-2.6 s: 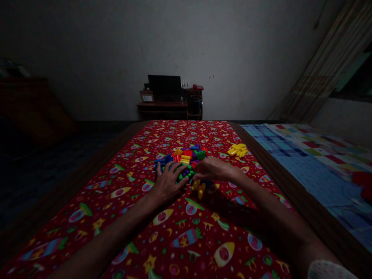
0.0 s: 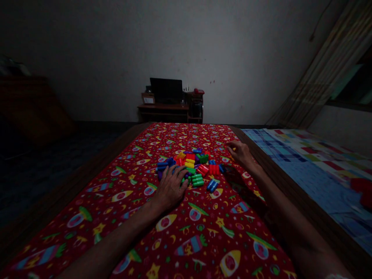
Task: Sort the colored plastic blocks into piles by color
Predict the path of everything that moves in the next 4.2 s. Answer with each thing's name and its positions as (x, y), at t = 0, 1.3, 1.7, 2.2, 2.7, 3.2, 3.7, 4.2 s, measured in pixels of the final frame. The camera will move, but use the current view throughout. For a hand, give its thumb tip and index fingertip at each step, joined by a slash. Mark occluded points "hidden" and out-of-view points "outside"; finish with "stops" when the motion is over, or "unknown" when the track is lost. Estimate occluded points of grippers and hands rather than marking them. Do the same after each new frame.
yellow plastic block: (190, 164) (231, 151) hidden hidden hidden hidden hidden hidden
yellow plastic block: hidden hidden hidden hidden hidden (196, 152) (193, 146) (189, 159)
left hand: (187, 180)/(189, 173) (186, 180)/(188, 173) (186, 180)/(188, 173) (186, 180)/(188, 173) (186, 180)/(188, 174) (186, 181)/(189, 173) (184, 177)/(185, 166) (181, 171)/(183, 173)
right hand: (227, 147)/(224, 147) (237, 146)/(234, 145) (181, 157)/(174, 154) (225, 141)/(223, 141) (203, 152)/(199, 149) (200, 150)/(198, 148) (188, 151)/(189, 150) (189, 155)/(187, 160)

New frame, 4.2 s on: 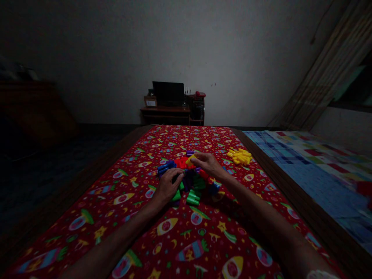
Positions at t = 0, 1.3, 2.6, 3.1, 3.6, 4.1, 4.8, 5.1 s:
red plastic block: hidden (208, 178) (208, 178) (208, 165) (209, 149) stops
left hand: (183, 174)/(185, 176) (157, 162)/(160, 157) (162, 166)/(166, 162) stops
right hand: (191, 158)/(189, 163) (209, 155)/(202, 159) (217, 157)/(218, 160) (212, 164)/(209, 163) (197, 162)/(194, 161) (180, 166)/(179, 160) (199, 151)/(196, 149) (183, 168)/(179, 162)

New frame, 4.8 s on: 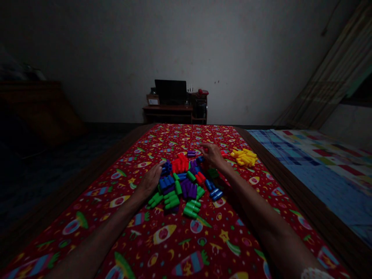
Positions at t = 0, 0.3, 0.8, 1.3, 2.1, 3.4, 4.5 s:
red plastic block: hidden hidden (186, 157) (185, 160) (209, 153) hidden hidden
left hand: (162, 166)/(166, 163) (162, 167)/(166, 163) (162, 167)/(166, 163) (162, 167)/(166, 163) (169, 170)/(171, 167) (161, 165)/(169, 164) (165, 167)/(168, 159)
right hand: (201, 151)/(198, 149) (184, 169)/(180, 162) (213, 146)/(210, 142) (187, 162)/(184, 162) (208, 146)/(204, 144) (203, 149)/(201, 148) (210, 155)/(207, 156)

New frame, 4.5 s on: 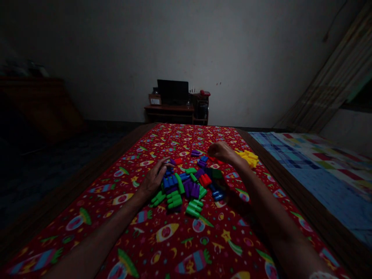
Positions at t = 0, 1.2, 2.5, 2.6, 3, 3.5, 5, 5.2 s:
red plastic block: (205, 180) (214, 154) hidden hidden hidden hidden hidden hidden
left hand: (167, 166)/(170, 159) (168, 167)/(172, 161) (160, 163)/(161, 154) (159, 162)/(160, 154) (162, 163)/(164, 157) (170, 167)/(173, 160) (185, 209)/(200, 200) (171, 186)/(180, 174)
right hand: (212, 156)/(209, 157) (218, 150)/(216, 150) (183, 167)/(182, 166) (183, 172)/(178, 170) (190, 169)/(190, 168) (204, 175)/(203, 168) (207, 184)/(203, 177) (229, 178)/(230, 183)

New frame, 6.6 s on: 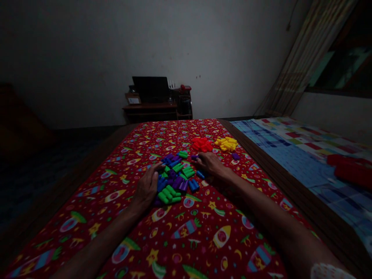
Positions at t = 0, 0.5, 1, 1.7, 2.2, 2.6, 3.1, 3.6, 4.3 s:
purple plastic block: (195, 157) (212, 158) (231, 160) (231, 160) hidden hidden hidden hidden hidden
purple plastic block: hidden hidden hidden hidden hidden hidden (181, 179) (197, 167) (218, 149)
left hand: (158, 173)/(162, 164) (158, 173)/(163, 165) (158, 173)/(163, 165) (159, 174)/(164, 165) (158, 174)/(164, 167) (159, 174)/(165, 166) (173, 187)/(175, 184) (170, 184)/(171, 183) (174, 186)/(176, 181)
right hand: (197, 160)/(198, 161) (217, 159)/(220, 163) (173, 186)/(173, 180) (234, 153)/(239, 157) (173, 193)/(166, 183) (184, 177)/(182, 177) (191, 173)/(185, 170) (181, 186)/(180, 182) (216, 151)/(213, 153)

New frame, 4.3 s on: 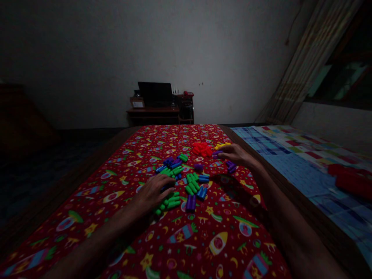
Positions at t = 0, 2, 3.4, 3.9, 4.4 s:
left hand: (173, 189)/(175, 184) (180, 182)/(173, 178) (172, 182)/(172, 178) (168, 191)/(168, 175) (173, 177)/(171, 170)
right hand: (215, 156)/(212, 157) (186, 186)/(177, 176) (207, 162)/(206, 161) (238, 157)/(242, 157) (186, 176)/(183, 176)

